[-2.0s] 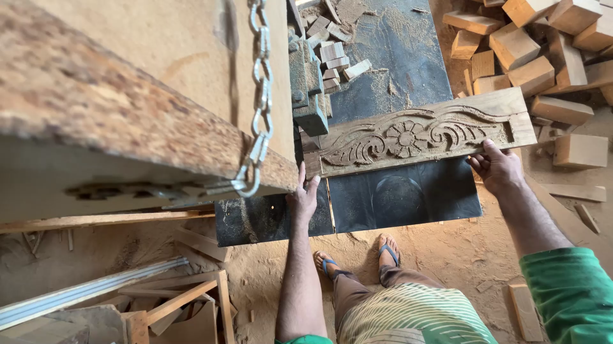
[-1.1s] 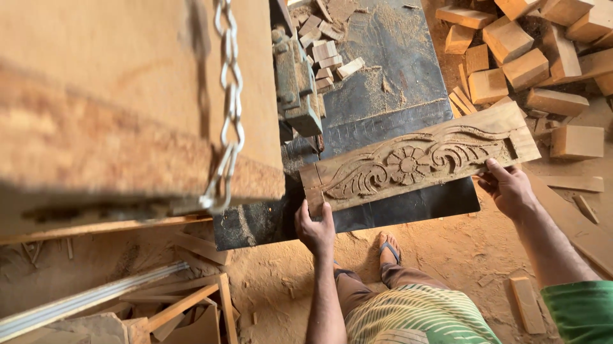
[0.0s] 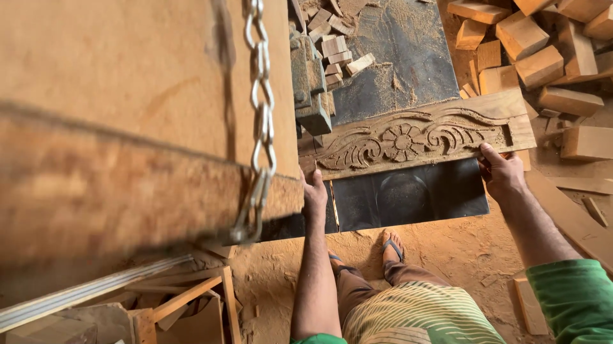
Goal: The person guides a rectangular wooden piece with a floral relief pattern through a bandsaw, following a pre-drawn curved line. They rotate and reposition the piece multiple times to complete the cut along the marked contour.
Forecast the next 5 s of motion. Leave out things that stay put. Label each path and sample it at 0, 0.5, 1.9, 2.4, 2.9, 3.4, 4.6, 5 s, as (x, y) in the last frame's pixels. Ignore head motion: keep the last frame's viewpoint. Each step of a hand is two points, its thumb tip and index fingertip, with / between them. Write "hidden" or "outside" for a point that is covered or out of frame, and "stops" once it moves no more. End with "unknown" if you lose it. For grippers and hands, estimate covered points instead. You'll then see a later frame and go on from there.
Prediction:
wooden plank with carved floral relief: (410, 140) (409, 138) (403, 151) (401, 149) (405, 156) (393, 158) (386, 175) (370, 158)
left hand: (319, 168)/(294, 163) (315, 164)/(293, 159) (309, 172)/(285, 169) (306, 171)/(286, 167) (312, 187)/(291, 182) (304, 197)/(294, 204) (300, 220)/(280, 217) (287, 206)/(274, 204)
right hand: (485, 144)/(491, 145) (482, 141)/(485, 143) (480, 160)/(479, 161) (483, 156)/(483, 154) (486, 158)/(513, 153) (472, 157)/(504, 144) (470, 168)/(496, 156) (457, 149)/(481, 145)

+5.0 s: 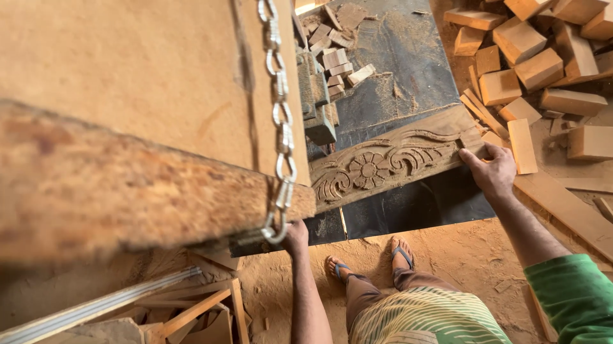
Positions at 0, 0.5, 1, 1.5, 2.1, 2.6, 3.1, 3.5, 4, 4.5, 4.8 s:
wooden plank with carved floral relief: (374, 165) (373, 162) (374, 175) (356, 180) (353, 172) (342, 199) (331, 186) (327, 182) (328, 182) (319, 195) (315, 188)
left hand: (294, 215)/(281, 214) (292, 203)/(283, 204) (296, 221)/(277, 219) (279, 228)/(260, 226) (276, 219)/(257, 218) (274, 252)/(253, 252) (267, 244)/(247, 246) (263, 236)/(244, 238) (263, 237)/(244, 239) (253, 247)/(235, 248) (248, 237)/(230, 237)
right hand: (461, 153)/(485, 148) (459, 152)/(479, 163) (461, 160)/(485, 149) (440, 165)/(461, 151) (435, 157)/(455, 143) (424, 175)/(443, 158) (409, 159)/(425, 143) (405, 153)/(422, 138) (405, 154)/(423, 139) (399, 174)/(414, 160) (393, 166)/(409, 153)

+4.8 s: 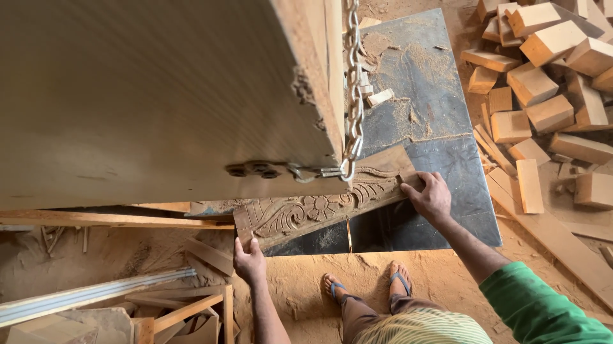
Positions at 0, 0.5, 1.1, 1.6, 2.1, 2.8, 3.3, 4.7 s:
wooden plank with carved floral relief: (324, 200) (326, 198) (325, 196) (325, 211) (311, 210) (311, 207) (308, 216) (301, 210)
left hand: (253, 240)/(235, 238) (255, 240)/(236, 239) (256, 239)/(237, 239) (256, 257)/(239, 257) (243, 255)/(224, 256) (246, 254)/(226, 255) (242, 263)/(218, 266) (244, 266)/(225, 271)
right hand: (403, 187)/(419, 176) (403, 180)/(419, 169) (402, 178)/(419, 166) (405, 197)/(419, 185) (386, 193)/(401, 181) (385, 183)/(401, 170) (386, 199)/(400, 187) (373, 180)/(385, 167)

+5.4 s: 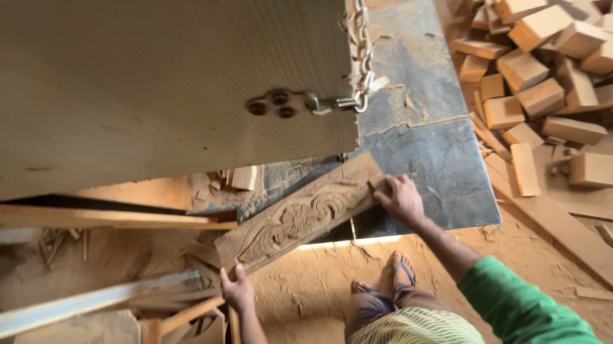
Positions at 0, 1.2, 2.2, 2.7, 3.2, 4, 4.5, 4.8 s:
wooden plank with carved floral relief: (300, 215) (291, 198) (291, 197) (286, 218) (283, 209) (284, 214) (283, 204) (282, 201)
left hand: (240, 266)/(223, 268) (232, 246)/(216, 249) (234, 246)/(217, 250) (222, 256)/(205, 258) (222, 252)/(209, 253) (225, 256)/(206, 258) (222, 247)/(206, 250) (223, 245)/(206, 248)
right hand: (376, 196)/(387, 179) (367, 174)/(371, 167) (363, 170)/(375, 159) (361, 205)/(376, 188) (357, 192)/(370, 176) (361, 196)/(369, 188) (359, 184)/(369, 175) (364, 172)/(366, 165)

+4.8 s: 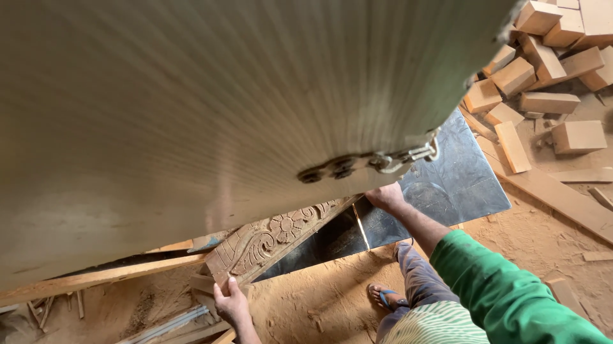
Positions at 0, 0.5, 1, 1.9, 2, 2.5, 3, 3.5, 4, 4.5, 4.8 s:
wooden plank with carved floral relief: (285, 222) (286, 221) (288, 220) (379, 242) (384, 241) (362, 245) (350, 257) (393, 280) (383, 270) (375, 267) (373, 266)
left hand: (231, 278)/(214, 284) (235, 279)/(218, 287) (238, 283)/(221, 290) (286, 267)/(262, 260) (293, 270)/(270, 265) (399, 311)/(404, 305) (376, 326)/(361, 314) outside outside/(373, 329) (377, 343)/(363, 327) (374, 342)/(359, 326)
right hand: (363, 178)/(363, 170) (358, 175)/(360, 173) (361, 181)/(365, 176) (472, 258)/(486, 242) (484, 261)/(491, 249) (449, 309)/(448, 316) (499, 318)/(500, 311) (490, 307)/(482, 300) (427, 319)/(423, 280) (417, 318)/(413, 280) (414, 318)/(410, 277)

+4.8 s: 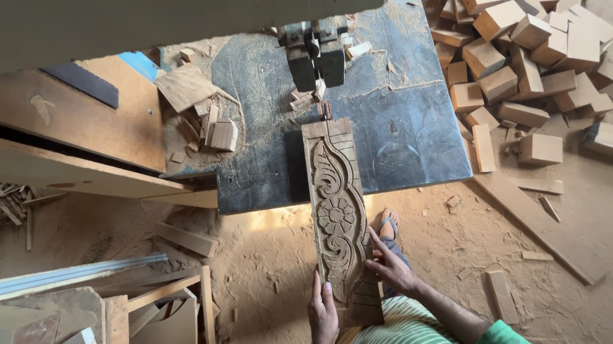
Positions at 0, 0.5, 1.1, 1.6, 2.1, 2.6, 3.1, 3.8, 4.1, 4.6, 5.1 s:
wooden plank with carved floral relief: (339, 217) (338, 215) (338, 213) (338, 213) (341, 212) (344, 212) (347, 208) (344, 203) (343, 201) (341, 199) (340, 197)
left hand: (327, 285)/(316, 271) (326, 284)/(315, 270) (325, 281)/(314, 267) (325, 280)/(313, 266) (329, 279)/(318, 265) (335, 280)/(322, 266) (340, 277)/(327, 264) (336, 271)/(322, 257) (334, 269)/(322, 257) (333, 266)/(321, 253) (330, 262)/(318, 249)
right hand: (368, 264)/(372, 230) (366, 262)/(369, 228) (366, 259)/(369, 226) (366, 257)/(369, 225) (371, 255)/(373, 223) (375, 256)/(378, 224) (380, 251)/(381, 220) (376, 245)/(377, 214) (375, 243)/(375, 213) (373, 240)/(374, 211) (371, 237)/(372, 208)

